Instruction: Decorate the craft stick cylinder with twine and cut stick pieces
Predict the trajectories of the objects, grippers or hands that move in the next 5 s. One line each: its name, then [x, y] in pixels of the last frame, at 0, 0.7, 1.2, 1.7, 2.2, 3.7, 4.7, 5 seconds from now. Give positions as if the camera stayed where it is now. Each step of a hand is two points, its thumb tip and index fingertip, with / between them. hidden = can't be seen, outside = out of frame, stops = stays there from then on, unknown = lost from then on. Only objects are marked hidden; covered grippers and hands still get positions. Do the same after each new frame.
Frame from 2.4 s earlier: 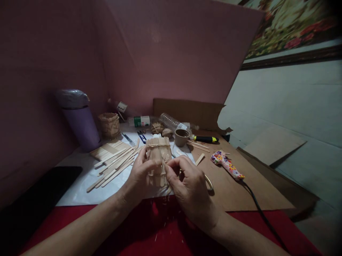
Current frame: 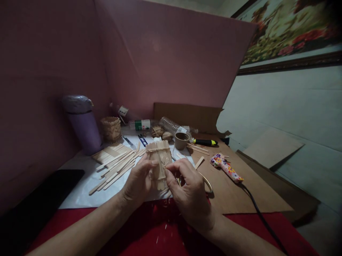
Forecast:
left hand: [159, 161]/[163, 150] [167, 165]/[161, 153] [167, 166]/[161, 154] [166, 165]/[160, 153] [165, 164]/[159, 153] [163, 160]/[158, 150] [160, 158]/[161, 149] [164, 159]/[163, 151]

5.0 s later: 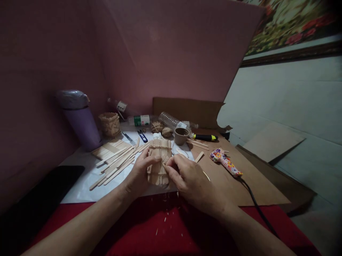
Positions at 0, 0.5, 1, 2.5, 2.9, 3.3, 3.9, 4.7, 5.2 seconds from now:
right hand: [169, 166]/[168, 171] [168, 162]/[168, 167] [167, 163]/[167, 168] [166, 161]/[166, 168] [165, 162]/[168, 169] [164, 162]/[167, 168] [165, 160]/[165, 165] [170, 162]/[171, 168] [166, 161]/[173, 162]

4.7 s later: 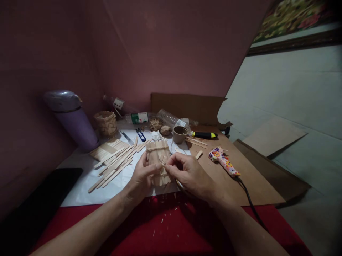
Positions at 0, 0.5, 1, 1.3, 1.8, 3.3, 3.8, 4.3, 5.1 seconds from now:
right hand: [167, 166]/[168, 171] [164, 166]/[171, 167] [164, 165]/[167, 165] [164, 163]/[167, 164] [162, 168]/[166, 170] [159, 166]/[166, 172] [160, 167]/[167, 173] [163, 165]/[164, 170] [165, 170]/[168, 173]

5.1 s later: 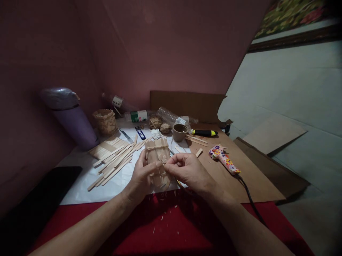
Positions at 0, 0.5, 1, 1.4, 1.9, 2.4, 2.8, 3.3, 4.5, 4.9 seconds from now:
craft stick cylinder tied with twine: [158, 162] [156, 160] [143, 152] [139, 152] [142, 158] [141, 155] [141, 155] [150, 156] [147, 163] [147, 163]
gold-handled scissors: [178, 182] [178, 182] [178, 182] [178, 182] [178, 182] [178, 182] [178, 182] [178, 182] [178, 182] [176, 165]
left hand: [163, 161]/[157, 148] [161, 158]/[156, 150] [150, 148]/[144, 140] [144, 150]/[142, 143] [148, 155]/[141, 145] [145, 150]/[136, 140] [142, 150]/[138, 142] [157, 159]/[153, 148] [120, 138]/[121, 137] [135, 139]/[134, 143]
right hand: [165, 168]/[167, 171] [163, 160]/[167, 167] [167, 160]/[170, 164] [171, 161]/[169, 165] [181, 150]/[179, 155] [186, 148]/[184, 152] [182, 150]/[181, 153] [181, 149]/[179, 152] [186, 150]/[180, 149] [175, 154]/[176, 158]

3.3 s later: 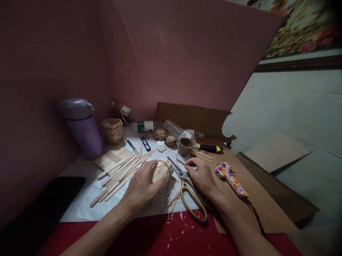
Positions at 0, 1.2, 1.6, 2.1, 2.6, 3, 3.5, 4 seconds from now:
craft stick cylinder tied with twine: [161, 174] [160, 183] stops
gold-handled scissors: [185, 182] [185, 182] [184, 183] [186, 183] [195, 183] [205, 198] [183, 196] [179, 197]
short flat craft stick piece: [141, 151] [141, 151] [141, 150] [145, 136] [142, 143] [154, 153] [164, 162] [163, 166]
left hand: [165, 175]/[160, 162] [128, 150]/[128, 147] [141, 150]/[140, 154] [145, 141]/[143, 144] [145, 148]/[141, 151] [156, 155]/[152, 161] [165, 161]/[161, 171] [165, 163]/[161, 173]
right hand: [187, 165]/[186, 167] [194, 167]/[186, 164] [183, 170]/[183, 175] [196, 186]/[197, 192] [198, 189]/[198, 190] [220, 219]/[196, 203] [191, 228]/[174, 200] [187, 229]/[169, 199]

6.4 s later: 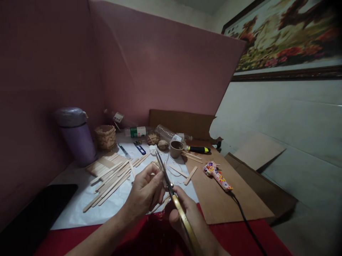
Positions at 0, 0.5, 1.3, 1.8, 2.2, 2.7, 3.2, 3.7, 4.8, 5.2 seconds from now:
gold-handled scissors: [173, 193] [171, 194] [170, 194] [170, 194] [188, 188] [183, 180] [176, 189] [172, 194] stops
short flat craft stick piece: [162, 170] [161, 169] [162, 170] [161, 170] [144, 156] [138, 152] [155, 162] [158, 166] [160, 168] [161, 169]
left hand: [164, 170]/[161, 181] [164, 170]/[161, 180] [164, 172]/[162, 183] [163, 171]/[161, 181] [147, 157]/[144, 163] [142, 151]/[140, 156] [160, 163]/[155, 164] [161, 165]/[157, 172] [164, 168]/[157, 177] [163, 169]/[158, 179]
right hand: [170, 211]/[160, 198] [159, 213]/[161, 197] [153, 212]/[161, 198] [151, 208]/[160, 197] [175, 193]/[176, 187] [177, 183]/[180, 179] [166, 198]/[170, 192] [169, 204]/[165, 196] [175, 205]/[165, 199] [173, 204]/[165, 197]

